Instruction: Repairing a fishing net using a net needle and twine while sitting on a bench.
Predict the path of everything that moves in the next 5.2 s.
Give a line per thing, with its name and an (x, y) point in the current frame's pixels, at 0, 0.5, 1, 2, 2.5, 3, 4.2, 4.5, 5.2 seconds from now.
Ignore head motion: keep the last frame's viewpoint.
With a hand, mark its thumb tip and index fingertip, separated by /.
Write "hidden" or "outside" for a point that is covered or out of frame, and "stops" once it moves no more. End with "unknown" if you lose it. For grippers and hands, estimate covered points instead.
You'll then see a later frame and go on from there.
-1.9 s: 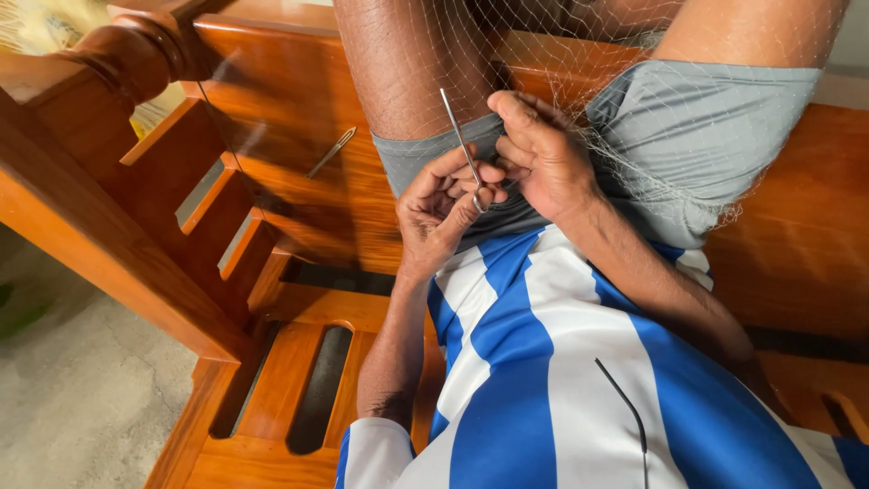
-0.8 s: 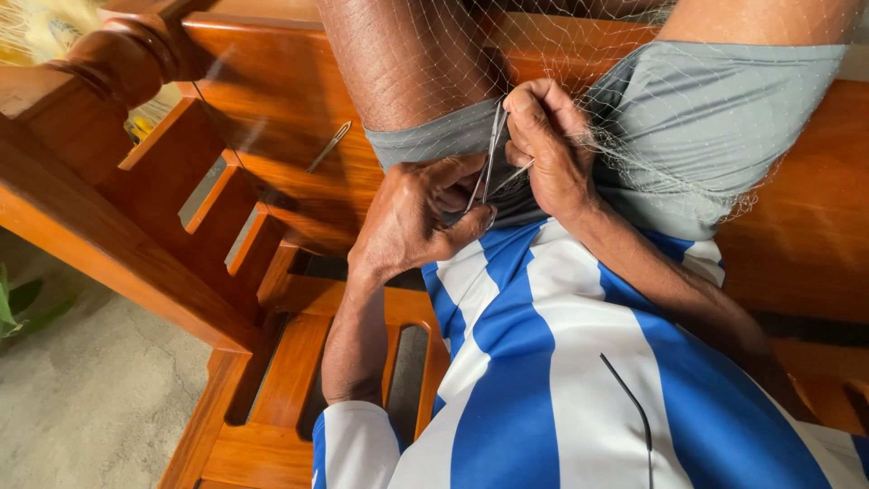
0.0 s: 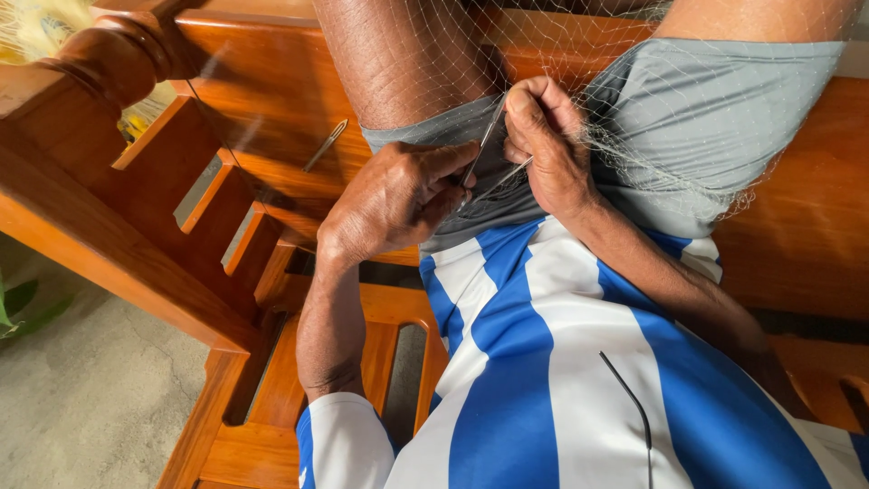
small metal scissors: (479, 149) (472, 158) (480, 146) (486, 130) (491, 127) (489, 121) (420, 99) (425, 104) (511, 158)
white nylon fishing net: (570, 82) (573, 81) (576, 82) (575, 81) (573, 84) (573, 84) (596, 75) (605, 80) (600, 84)
left hand: (459, 188)/(479, 167) (455, 209)/(475, 162) (461, 202)/(482, 148) (453, 170)/(471, 162) (465, 174)/(473, 166) (456, 163)/(467, 156) (447, 157)/(421, 90) (447, 145)/(421, 89) (504, 220)/(517, 138)
right hand: (515, 97)/(515, 111) (529, 82)/(507, 79) (522, 85)/(513, 99) (524, 83)/(517, 103) (523, 84)/(520, 104) (521, 86)/(519, 106) (610, 97)/(571, 65) (545, 91)/(553, 106) (558, 86)/(543, 78)

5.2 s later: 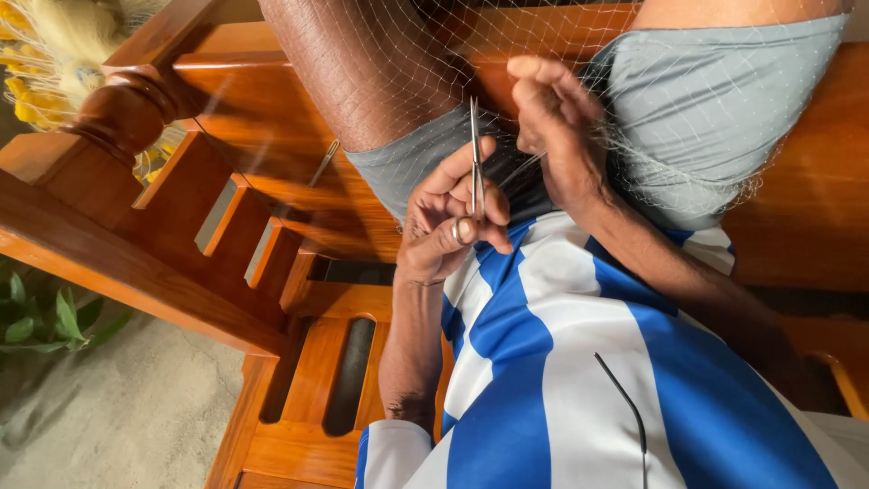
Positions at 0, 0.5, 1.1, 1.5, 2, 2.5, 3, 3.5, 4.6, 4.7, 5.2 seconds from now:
small metal scissors: (477, 166) (519, 171) (515, 158) (508, 128) (504, 123) (505, 115) (498, 120) (494, 121) (510, 161) (509, 156) (491, 152)
left hand: (471, 230)/(486, 143) (500, 238)/(530, 154) (528, 212)/(529, 141) (515, 185)/(519, 128) (511, 176)/(516, 144) (498, 175)/(492, 166) (486, 175)/(494, 159) (465, 176)/(486, 168) (488, 213)/(509, 152) (491, 206)/(509, 146) (487, 204)/(491, 139)
right hand: (521, 86)/(510, 77) (565, 76)/(535, 50) (535, 99)/(526, 46) (533, 94)/(518, 50) (533, 92)/(519, 45) (532, 89)/(519, 42) (535, 91)/(517, 47) (536, 96)/(521, 40) (519, 122)/(522, 121) stops

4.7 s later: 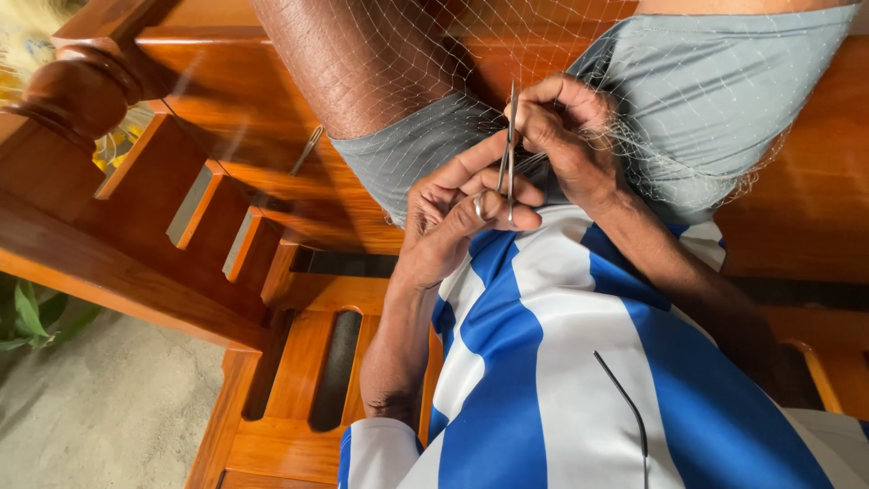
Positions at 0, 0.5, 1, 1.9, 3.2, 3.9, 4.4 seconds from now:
small metal scissors: (511, 147) (492, 143) (512, 147) (513, 140) (508, 159) (513, 152) (513, 147)
left hand: (491, 200)/(509, 136) (487, 199)/(491, 128) (494, 202)/(510, 136) (496, 193)/(512, 134) (513, 220)/(523, 158) (509, 206)/(523, 148) (509, 200)/(526, 142)

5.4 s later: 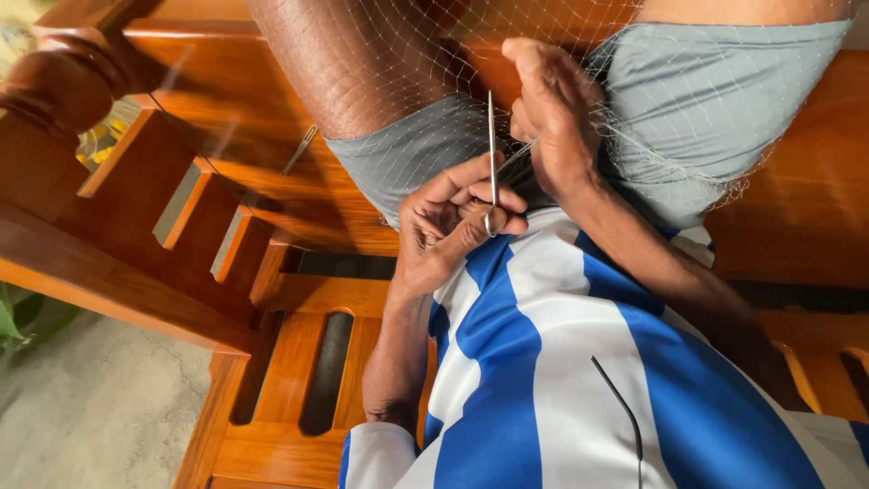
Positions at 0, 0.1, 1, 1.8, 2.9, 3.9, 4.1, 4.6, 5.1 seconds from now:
small metal scissors: (493, 160) (491, 156) (501, 122) (498, 116) (463, 193) (472, 205) (471, 199) (475, 199) (489, 197)
white nylon fishing net: (570, 71) (568, 70) (578, 86) (578, 84) (580, 93) (576, 96) (577, 96) (588, 98) (580, 107)
left hand: (494, 214)/(498, 159) (495, 212)/(497, 156) (487, 171)/(487, 163) (475, 161)/(477, 169) (469, 249)/(466, 189) (472, 260)/(482, 199) (473, 255)/(482, 194) (477, 253)/(484, 192) (485, 264)/(501, 197)
right hand: (522, 57)/(507, 57) (513, 65)/(510, 68) (518, 66)/(511, 72) (516, 75)/(513, 77) (538, 115)/(534, 95) (538, 94)/(532, 120) (531, 93)/(496, 126) (523, 101)/(517, 121) (530, 111)/(521, 120)

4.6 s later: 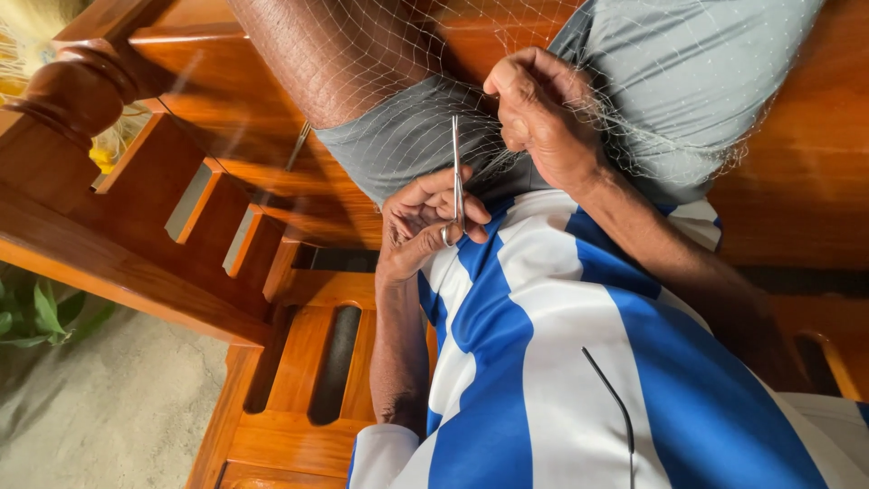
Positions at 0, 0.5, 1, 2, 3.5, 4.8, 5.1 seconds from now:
small metal scissors: (458, 177) (468, 172) (482, 161) (480, 223) (489, 162) (494, 155) (489, 161)
white nylon fishing net: (565, 65) (556, 75) (557, 78) (559, 79) (542, 79) (552, 79) (558, 77)
left hand: (461, 231)/(468, 171) (465, 240)/(482, 172) (476, 221)/(495, 157) (487, 288)/(497, 224) (494, 225)/(506, 164) (505, 209)/(509, 149) (496, 221)/(504, 152)

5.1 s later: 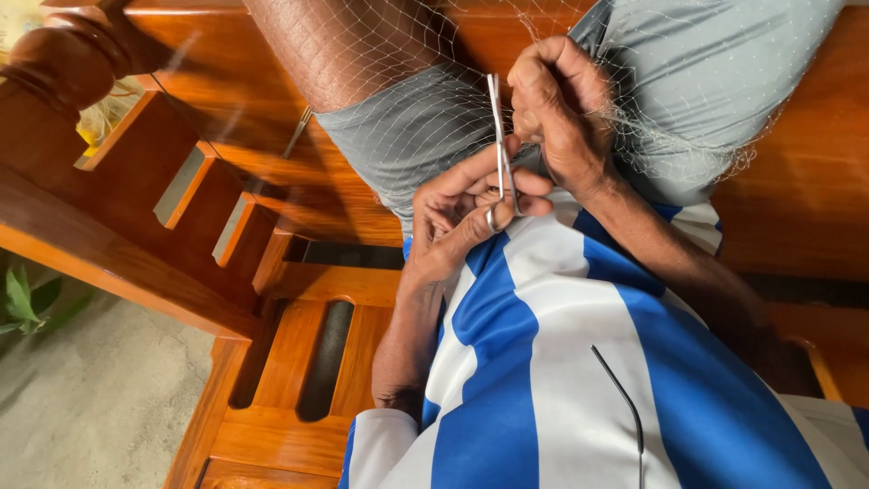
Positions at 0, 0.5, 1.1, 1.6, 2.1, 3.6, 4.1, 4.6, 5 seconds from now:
small metal scissors: (500, 147) (459, 140) (487, 147) (494, 149) (498, 147) (463, 176) (470, 176) (462, 173) (478, 169)
white nylon fishing net: (573, 62) (563, 64) (555, 62) (557, 64) (556, 65) (564, 72) (563, 77) (553, 75) (550, 80)
left hand: (506, 209)/(515, 139) (470, 208)/(475, 135) (491, 209)/(503, 142) (493, 213)/(508, 144) (501, 206)/(513, 144) (474, 244)/(480, 177) (469, 243)/(485, 177) (462, 238)/(480, 173) (459, 221)/(496, 172)
right hand: (523, 70)/(521, 78) (504, 78)/(486, 88) (507, 69)/(503, 84) (511, 69)/(511, 82) (511, 87)/(515, 90) (529, 101)/(528, 81) (537, 110)/(524, 86) (500, 106)/(506, 98) (492, 117)/(496, 114)

